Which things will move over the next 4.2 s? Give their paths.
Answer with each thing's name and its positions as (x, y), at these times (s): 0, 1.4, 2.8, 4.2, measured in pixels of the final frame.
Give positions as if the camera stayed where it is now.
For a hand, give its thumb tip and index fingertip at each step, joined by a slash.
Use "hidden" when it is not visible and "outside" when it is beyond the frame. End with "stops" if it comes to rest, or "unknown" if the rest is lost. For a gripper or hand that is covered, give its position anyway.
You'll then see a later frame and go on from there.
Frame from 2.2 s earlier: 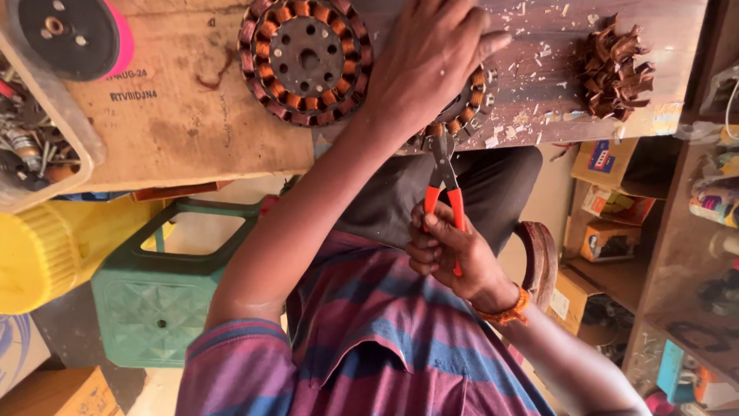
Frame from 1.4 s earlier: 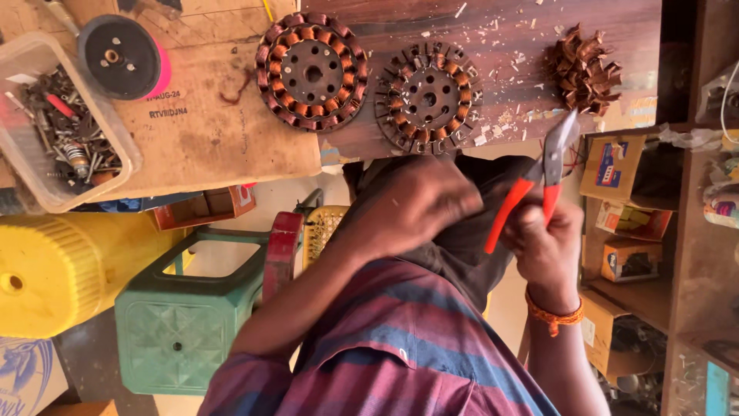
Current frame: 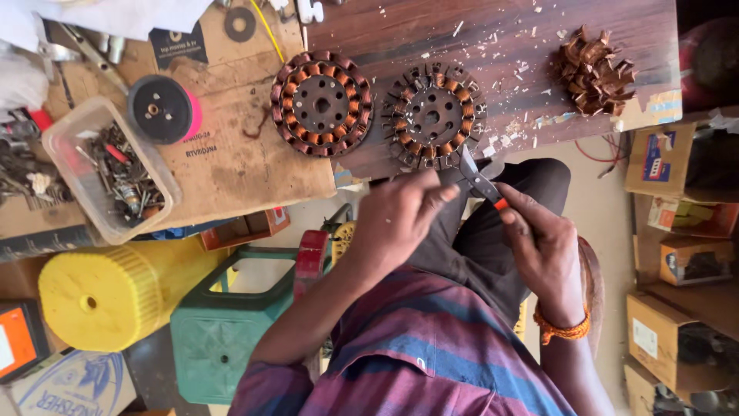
red-handled wire cutters: (485, 193) (469, 189) (475, 178) (494, 195)
partly stripped motor stator with bare outer teeth: (433, 117) (446, 127) (452, 104) (456, 117)
left hand: (451, 189)/(430, 197) (481, 109)/(465, 66) (489, 269)/(474, 267) (504, 50)/(490, 36)
right hand: (507, 213)/(505, 190) (485, 199)/(495, 168) (495, 197)/(458, 214) (494, 220)/(493, 215)

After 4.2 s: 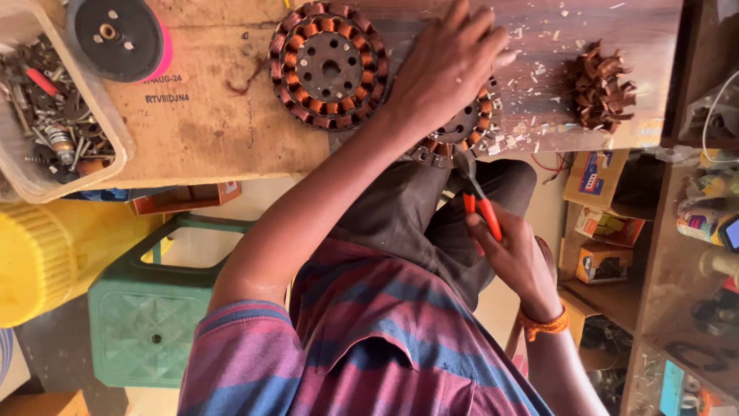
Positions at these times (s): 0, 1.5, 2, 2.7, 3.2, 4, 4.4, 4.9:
red-handled wire cutters: (473, 193) (449, 184) (444, 186) (446, 171) (460, 163) (457, 171) (457, 194) (460, 203)
partly stripped motor stator with bare outer teeth: (448, 109) (447, 104) (435, 116) (442, 106) (439, 88) (449, 94) (455, 111) (457, 118)
left hand: (512, 49)/(500, 31) (494, 77)/(474, 66) (479, 102)/(481, 77) (498, 87)/(481, 59) (408, 220)/(397, 220) (507, 32)/outside (497, 53)/(465, 36) (499, 65)/(479, 50)
right hand: (472, 218)/(469, 212) (475, 203)/(471, 182) (469, 206)/(478, 175) (482, 191)/(455, 174) (485, 195)/(474, 159) (462, 201)/(434, 216) (450, 223)/(440, 239) (447, 238)/(437, 233)

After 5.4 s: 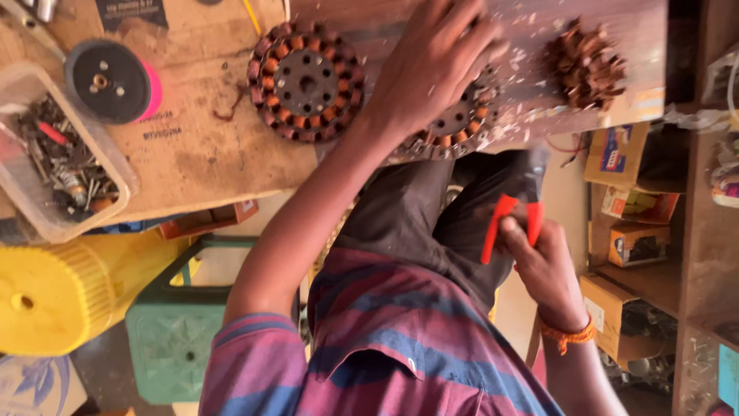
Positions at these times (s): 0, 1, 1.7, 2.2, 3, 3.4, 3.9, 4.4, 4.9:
red-handled wire cutters: (523, 200) (503, 183) (441, 181) (445, 177) (448, 170) (451, 174) (446, 188) (465, 210) (483, 217)
partly stripped motor stator with bare outer teeth: (448, 105) (437, 103) (440, 110) (442, 106) (440, 95) (440, 95) (439, 106) (447, 125) (452, 130)
left hand: (496, 51)/(487, 34) (461, 222)/(428, 225) (477, 90)/(471, 61) (475, 75)/(488, 62) (404, 227)/(388, 230) (437, 258)/(425, 253) (495, 44)/(469, 30) (504, 83)/(468, 75) (507, 89)/(477, 77)
right hand: (502, 222)/(490, 215) (520, 206)/(521, 179) (469, 204)/(465, 177) (466, 193)/(466, 174) (468, 208)/(471, 173) (464, 199)/(429, 205) (442, 215)/(424, 231) (462, 243)/(450, 256) (480, 260)/(457, 258)

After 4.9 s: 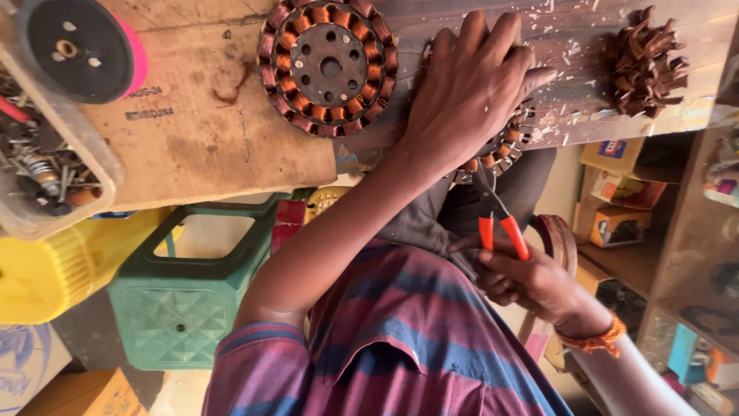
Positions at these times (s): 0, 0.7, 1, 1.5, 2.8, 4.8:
red-handled wire cutters: (494, 211) (524, 225) (547, 215) (487, 199) (447, 178) (475, 189)
partly stripped motor stator with bare outer teeth: (476, 120) (477, 114) (472, 112) (472, 112) (451, 104) hidden
left hand: (544, 82)/(511, 64) (538, 65)/(518, 52) (510, 242)/(521, 230) (463, 220)/(447, 202) (497, 79)/(491, 65) unknown
right hand: (487, 256)/(463, 251) (505, 247)/(486, 238) (552, 236)/(536, 222) (518, 211)/(519, 185) (476, 198)/(468, 181) (458, 222)/(450, 233)

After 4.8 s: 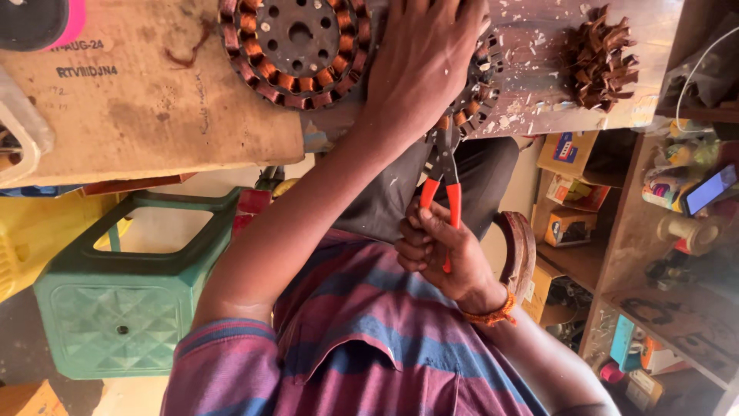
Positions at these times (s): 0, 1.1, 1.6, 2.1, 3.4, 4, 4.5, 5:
red-handled wire cutters: (443, 177) (531, 196) (449, 177) (443, 172) (442, 160) (437, 140) (439, 143) (435, 165)
partly stripped motor stator with bare outer teeth: hidden (454, 85) (454, 85) (454, 85) (444, 82) (442, 57) (442, 57) (439, 73)
right hand: (426, 210)/(418, 221) (505, 203)/(477, 196) (484, 200)/(486, 174) (480, 200)/(477, 167) (466, 171)/(468, 148) (463, 197)/(463, 155) (450, 172)/(406, 184) (422, 192)/(413, 212)

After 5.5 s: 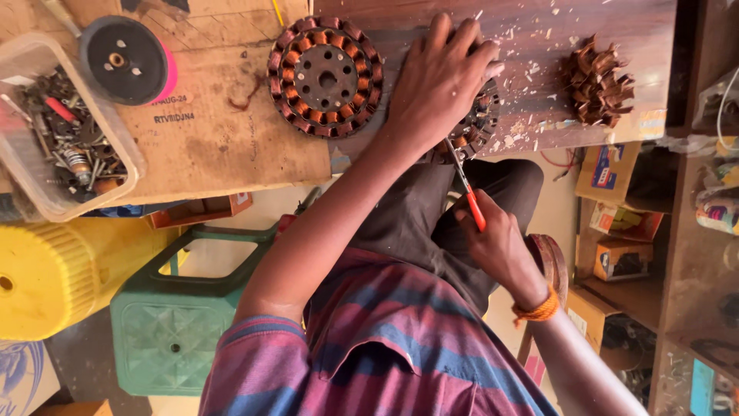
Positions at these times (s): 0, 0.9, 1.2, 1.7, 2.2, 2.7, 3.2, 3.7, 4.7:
red-handled wire cutters: (469, 190) (507, 164) (510, 168) (515, 170) (554, 162) (520, 170) (475, 179) (466, 184) (461, 177)
left hand: (501, 70)/(485, 52) (489, 38)/outside (493, 43)/outside (505, 40)/outside (516, 231)/(511, 209) (476, 183)/(477, 229) (503, 78)/(479, 45) (487, 105)/(482, 68) (502, 120)/(486, 79)
right hand: (462, 211)/(470, 204) (512, 196)/(514, 149) (509, 194)/(517, 145) (512, 188)/(524, 139) (572, 183)/(535, 188) (555, 190)/(548, 159) (506, 202)/(497, 175) (496, 209)/(488, 179) (505, 197)/(476, 178)

